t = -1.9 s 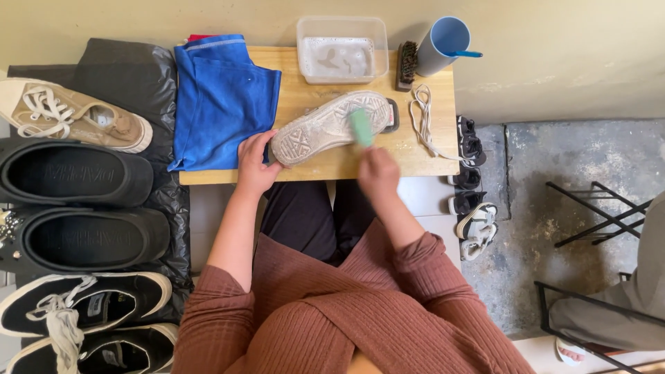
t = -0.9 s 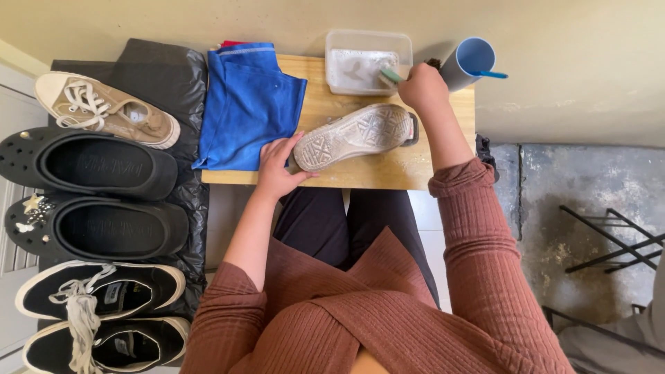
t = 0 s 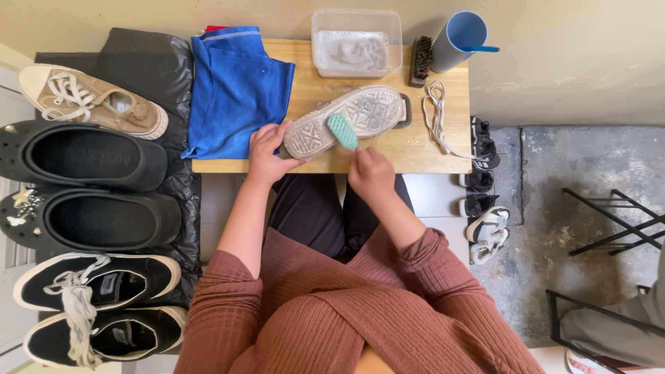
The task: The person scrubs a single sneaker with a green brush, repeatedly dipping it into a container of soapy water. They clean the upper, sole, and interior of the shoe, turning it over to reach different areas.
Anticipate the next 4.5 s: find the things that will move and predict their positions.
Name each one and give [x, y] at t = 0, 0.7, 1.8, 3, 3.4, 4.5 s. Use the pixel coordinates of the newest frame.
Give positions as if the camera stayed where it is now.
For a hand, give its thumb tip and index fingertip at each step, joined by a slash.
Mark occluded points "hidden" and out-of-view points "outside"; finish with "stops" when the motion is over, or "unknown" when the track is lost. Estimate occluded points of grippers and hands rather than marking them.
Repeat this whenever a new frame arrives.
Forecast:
green scrub brush: [344, 132] [341, 129] [401, 115] [341, 139] [341, 140] [350, 107]
unlaced sneaker with white patterned sole: [343, 122] [342, 123] [342, 118] [342, 112] [343, 114] [345, 108]
right hand: [356, 154]/[358, 163] [353, 153]/[356, 156] [404, 138]/[405, 145] [350, 162]/[352, 171] [357, 161]/[358, 167] [359, 131]/[363, 140]

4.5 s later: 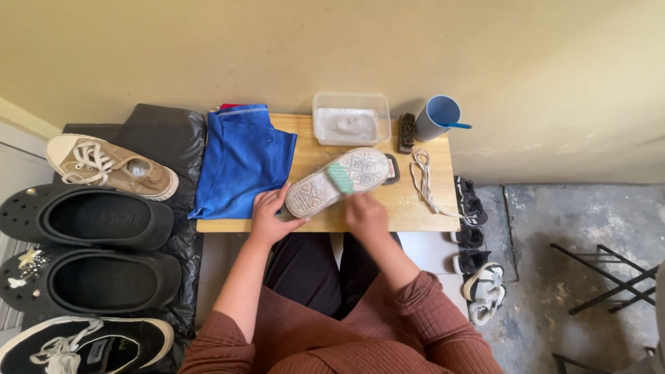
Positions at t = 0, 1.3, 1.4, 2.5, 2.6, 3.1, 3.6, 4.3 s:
green scrub brush: [341, 180] [390, 167] [373, 177] [378, 113] [381, 113] [359, 179] [356, 193] [378, 194]
right hand: [350, 201]/[353, 209] [392, 187]/[395, 193] [381, 197]/[385, 203] [389, 122]/[395, 125] [395, 122]/[400, 130] [368, 197]/[370, 202] [365, 213]/[368, 218] [385, 213]/[387, 223]

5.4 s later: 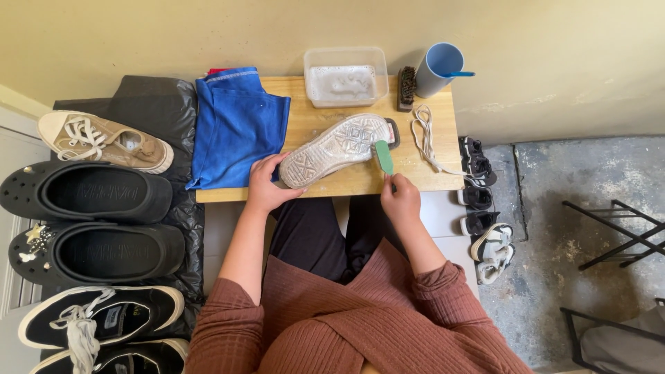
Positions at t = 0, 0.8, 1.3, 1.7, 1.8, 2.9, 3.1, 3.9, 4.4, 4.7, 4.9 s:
green scrub brush: [383, 159] [385, 146] [362, 149] [375, 142] [344, 156] [381, 140] [328, 155] [355, 136] [327, 150] [310, 169] [291, 188]
right hand: [388, 177]/[391, 190] [385, 163]/[389, 169] [364, 172]/[368, 178] [372, 163]/[374, 167] [349, 180]/[352, 185] [380, 157]/[383, 166] [336, 178]/[338, 183] [357, 158]/[361, 169] [333, 172]/[339, 182] [318, 190]/[326, 202] [304, 207]/[312, 215]

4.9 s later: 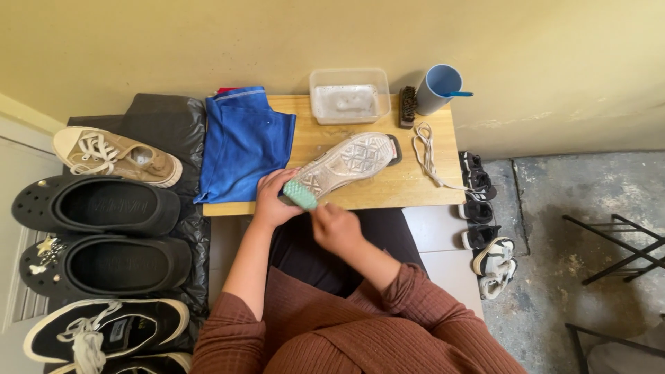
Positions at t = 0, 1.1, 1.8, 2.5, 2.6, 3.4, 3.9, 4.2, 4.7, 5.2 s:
green scrub brush: [300, 195] [368, 171] [368, 177] [405, 156] [407, 153] [359, 146] [399, 153] stops
right hand: [313, 214]/[321, 222] [375, 192]/[377, 203] [377, 196]/[381, 208] [409, 174]/[412, 183] [408, 172]/[411, 181] [364, 165]/[366, 172] [400, 171]/[403, 180] [399, 172]/[401, 182] stops

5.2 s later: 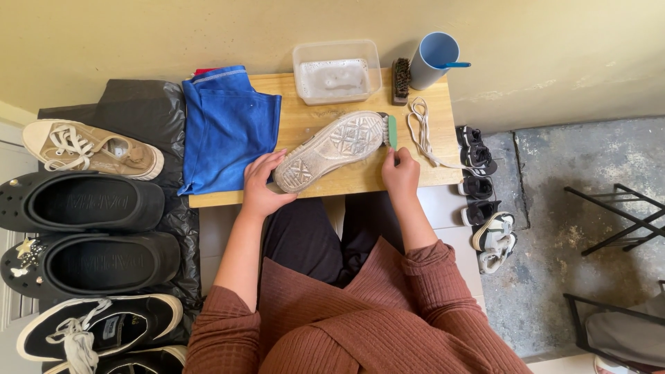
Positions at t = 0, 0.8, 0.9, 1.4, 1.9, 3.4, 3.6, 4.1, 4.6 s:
green scrub brush: [391, 133] [389, 136] [387, 138] [347, 152] [347, 138] [375, 138] [348, 162] [380, 145] [363, 161]
right hand: [391, 152]/[392, 164] [386, 156]/[386, 169] [385, 158]/[384, 173] [358, 176]/[361, 184] [356, 162]/[358, 170] [382, 162]/[384, 170] [356, 183]/[361, 192] [385, 167]/[387, 177] [367, 185]/[371, 195]

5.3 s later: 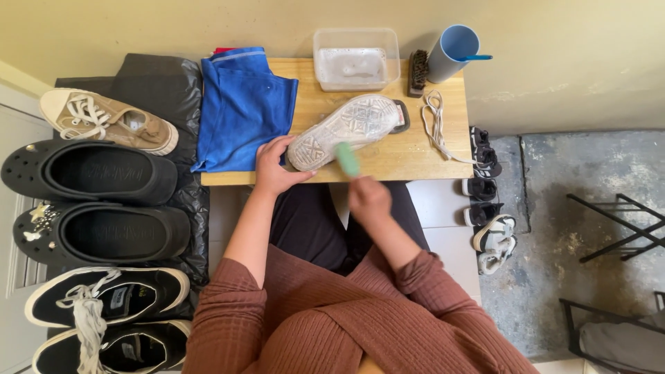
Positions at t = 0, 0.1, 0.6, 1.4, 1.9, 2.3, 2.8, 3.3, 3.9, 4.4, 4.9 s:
green scrub brush: [348, 160] [339, 164] [375, 138] [365, 133] [360, 139] [387, 129] [378, 138] [388, 136] [369, 149] [402, 129] [383, 123]
unlaced sneaker with white patterned sole: [343, 132] [342, 132] [345, 134] [348, 140] [341, 145] [341, 148] [344, 146] [345, 146] [346, 151] [348, 148] [343, 144]
left hand: [311, 175]/[295, 139] [310, 175]/[294, 139] [314, 179]/[299, 144] [314, 171]/[320, 150] [305, 168]/[319, 153] [303, 170]/[320, 156] [304, 168]/[319, 159] [305, 169]/[317, 162] [302, 171]/[311, 158] [299, 168]/[311, 156] [304, 167]/[315, 148]
right hand: [354, 183]/[356, 192] [349, 184]/[353, 194] [380, 161]/[382, 169] [371, 162]/[371, 168] [373, 169]/[372, 166] [392, 151]/[399, 157] [390, 163]/[395, 168] [402, 159]/[400, 156] [379, 172]/[383, 179] [404, 149]/[406, 156] [386, 148]/[387, 152]

